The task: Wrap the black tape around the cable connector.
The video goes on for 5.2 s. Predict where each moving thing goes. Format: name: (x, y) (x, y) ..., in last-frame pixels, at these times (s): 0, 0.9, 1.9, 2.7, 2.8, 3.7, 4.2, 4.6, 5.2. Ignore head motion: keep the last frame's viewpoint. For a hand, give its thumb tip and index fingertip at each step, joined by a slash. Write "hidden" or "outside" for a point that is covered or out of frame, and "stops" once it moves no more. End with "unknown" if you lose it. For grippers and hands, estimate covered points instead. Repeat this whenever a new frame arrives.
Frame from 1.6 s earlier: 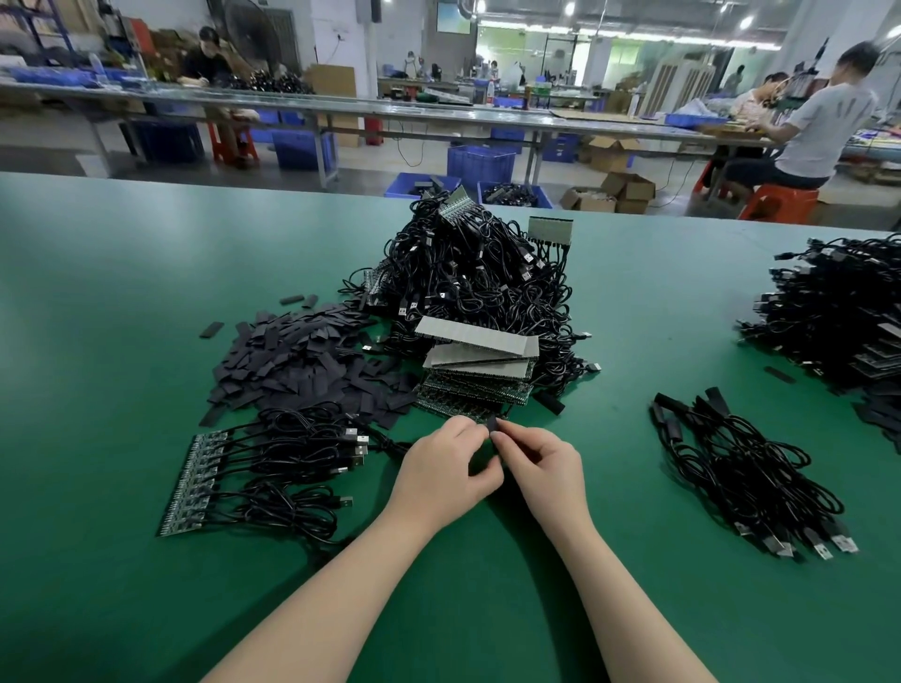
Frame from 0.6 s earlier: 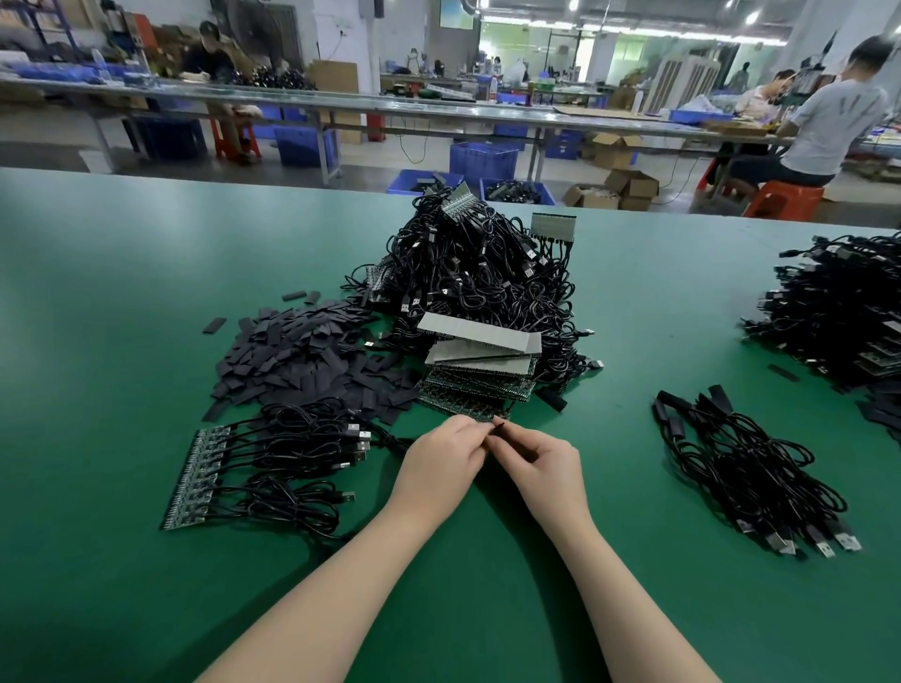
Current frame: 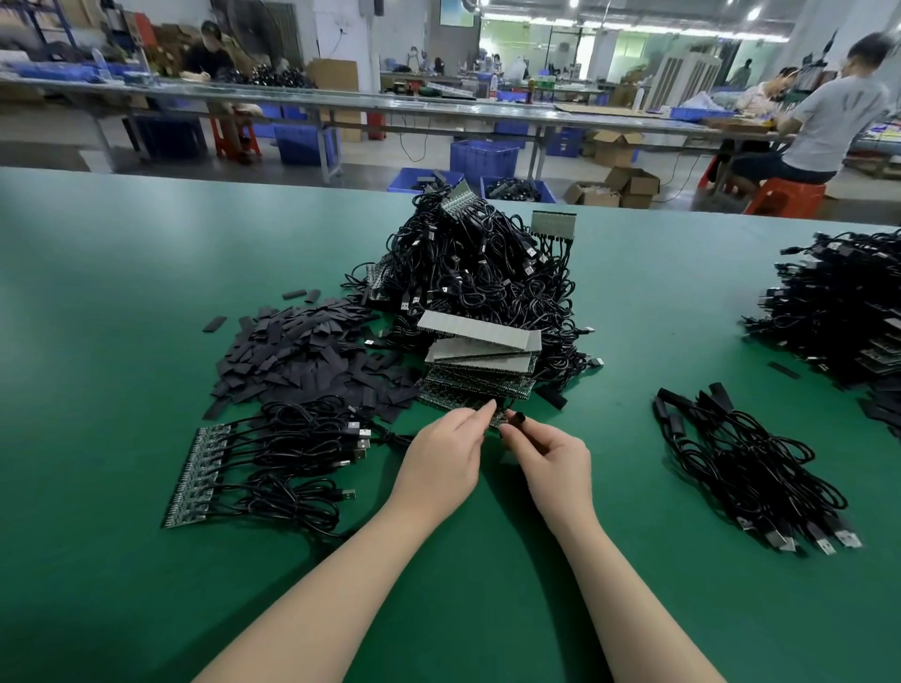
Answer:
left hand: (475, 433)/(489, 397) (482, 435)/(488, 420) (484, 436)/(489, 424) (487, 438)/(493, 415) (487, 437)/(495, 412) (485, 439)/(493, 419) (481, 438)/(492, 418) (482, 440)/(492, 419) (485, 441)/(491, 427)

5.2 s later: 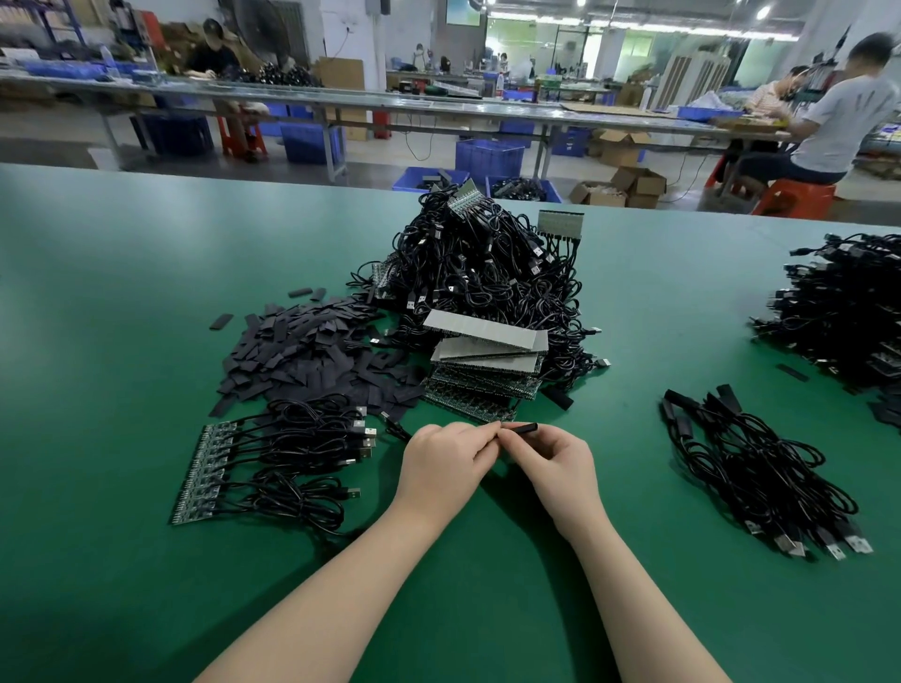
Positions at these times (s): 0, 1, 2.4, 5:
black USB cable with small circuit board: (414, 438) (414, 443) (453, 439) hidden
circuit board strip with attached USB cables: (269, 469) (269, 469) (269, 469) (318, 486)
right hand: (500, 432)/(499, 435) (494, 438)/(500, 410) (492, 433)/(490, 448) (343, 476)/(359, 461)

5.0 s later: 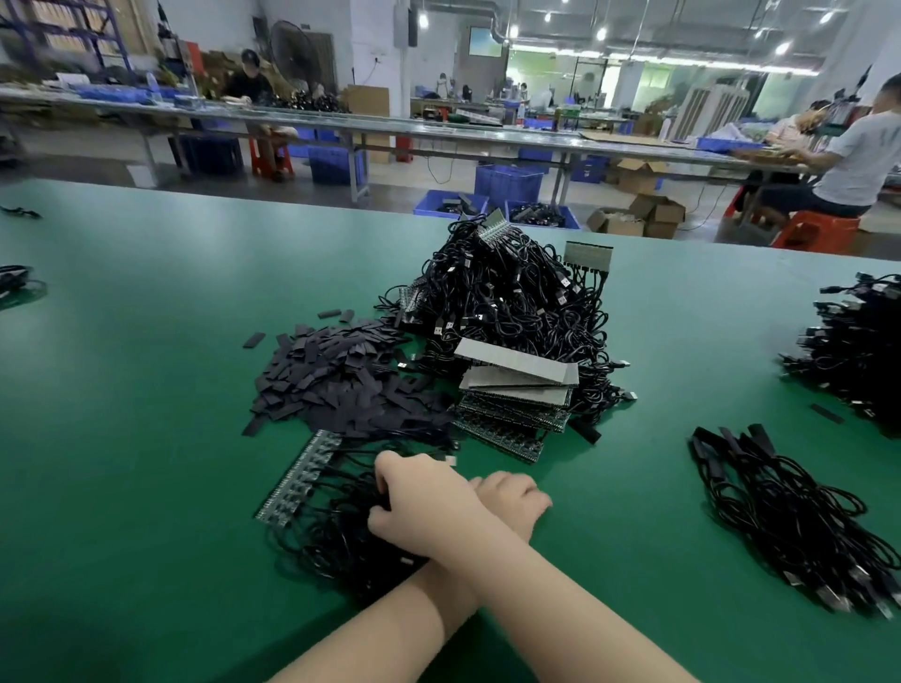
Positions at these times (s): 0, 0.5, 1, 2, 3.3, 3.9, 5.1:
circuit board strip with attached USB cables: (352, 514) (436, 545) (450, 546) (486, 578) (516, 606) stops
black USB cable with small circuit board: hidden hidden hidden hidden (552, 490) (358, 446) (406, 471)
black tape sleeve: hidden hidden hidden hidden hidden (430, 431) (554, 460)
right hand: (374, 504)/(390, 489) (473, 463)/(484, 479) (506, 486)/(547, 530) (509, 468)/(509, 470) (586, 360)/(596, 367) (437, 436)/(433, 422) (550, 458)/(559, 436)

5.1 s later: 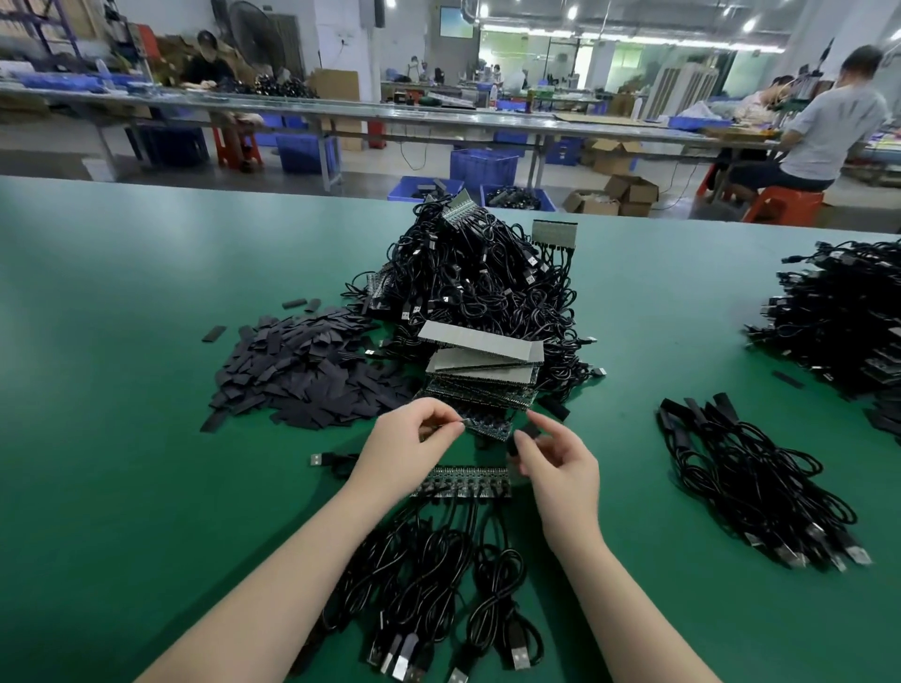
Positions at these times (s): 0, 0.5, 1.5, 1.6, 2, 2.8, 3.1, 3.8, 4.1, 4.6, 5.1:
black USB cable with small circuit board: (369, 458) (394, 461) stops
left hand: (461, 425)/(463, 426) (496, 452)/(506, 445) (499, 449)/(505, 441) (499, 450)/(505, 444) (494, 456)/(497, 439) (490, 449)/(500, 432) (491, 450)/(501, 434) (493, 454)/(505, 432) (491, 454)/(505, 432) (497, 453)/(497, 435) (498, 458)/(500, 435)
right hand: (517, 436)/(525, 414) (513, 442)/(522, 417) (502, 447)/(504, 437) (502, 449)/(503, 444) (515, 440)/(517, 439) (516, 438)/(519, 439) (513, 439)/(516, 441) (511, 439)/(511, 443) (506, 441)/(506, 443) stops

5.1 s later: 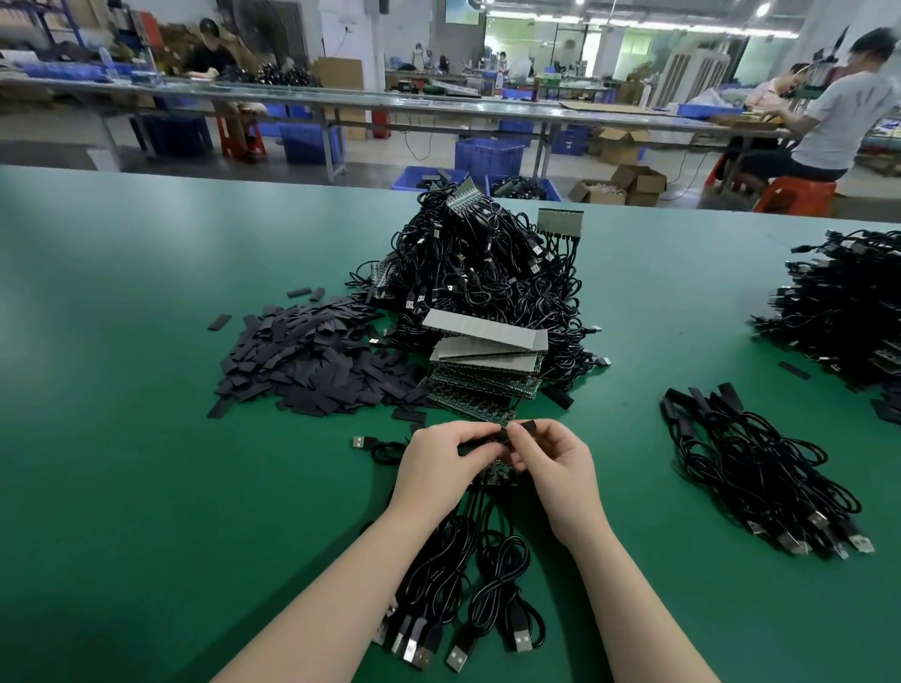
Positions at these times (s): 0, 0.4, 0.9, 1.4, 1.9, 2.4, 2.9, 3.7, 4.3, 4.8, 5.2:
right hand: (510, 429)/(508, 434) (504, 433)/(509, 409) (518, 426)/(520, 403) (518, 427)/(514, 416) (505, 440)/(505, 430) (501, 442)/(502, 431) (504, 438)/(520, 401) (507, 437)/(523, 400) (507, 436)/(517, 402) (502, 438)/(499, 429) (508, 435)/(504, 451)

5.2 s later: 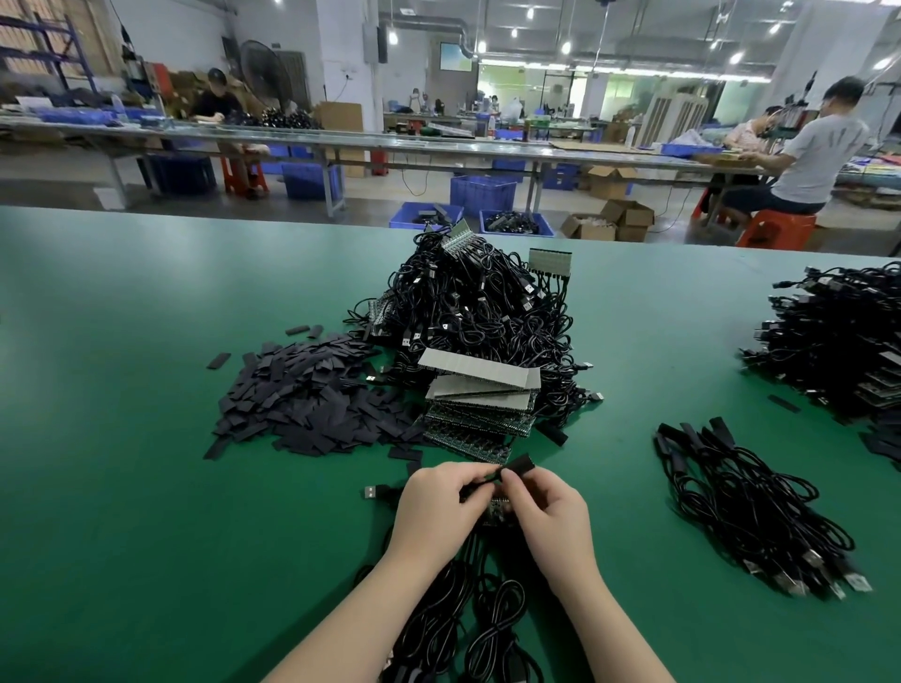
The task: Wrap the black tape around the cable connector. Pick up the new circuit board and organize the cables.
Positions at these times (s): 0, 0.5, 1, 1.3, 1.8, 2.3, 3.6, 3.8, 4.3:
black USB cable with small circuit board: (404, 494) (497, 473) (709, 507) (772, 518) hidden hidden hidden hidden hidden
black tape sleeve: (518, 466) (580, 451) (676, 434) hidden hidden hidden hidden hidden hidden
left hand: (491, 485)/(500, 464) (507, 478)/(478, 417) (488, 466)/(477, 424) (480, 458)/(474, 429) (407, 417)/(416, 397) (405, 385)/(407, 364) (488, 486)/(488, 463) (488, 488)/(489, 464) (487, 487)/(492, 456)
right hand: (503, 474)/(499, 490) (550, 448)/(546, 454) (723, 441)/(718, 447) (645, 462)/(654, 434) (497, 461)/(506, 422) (503, 457)/(506, 423) (489, 478)/(493, 488) (490, 480)/(496, 494) (486, 477)/(489, 489)

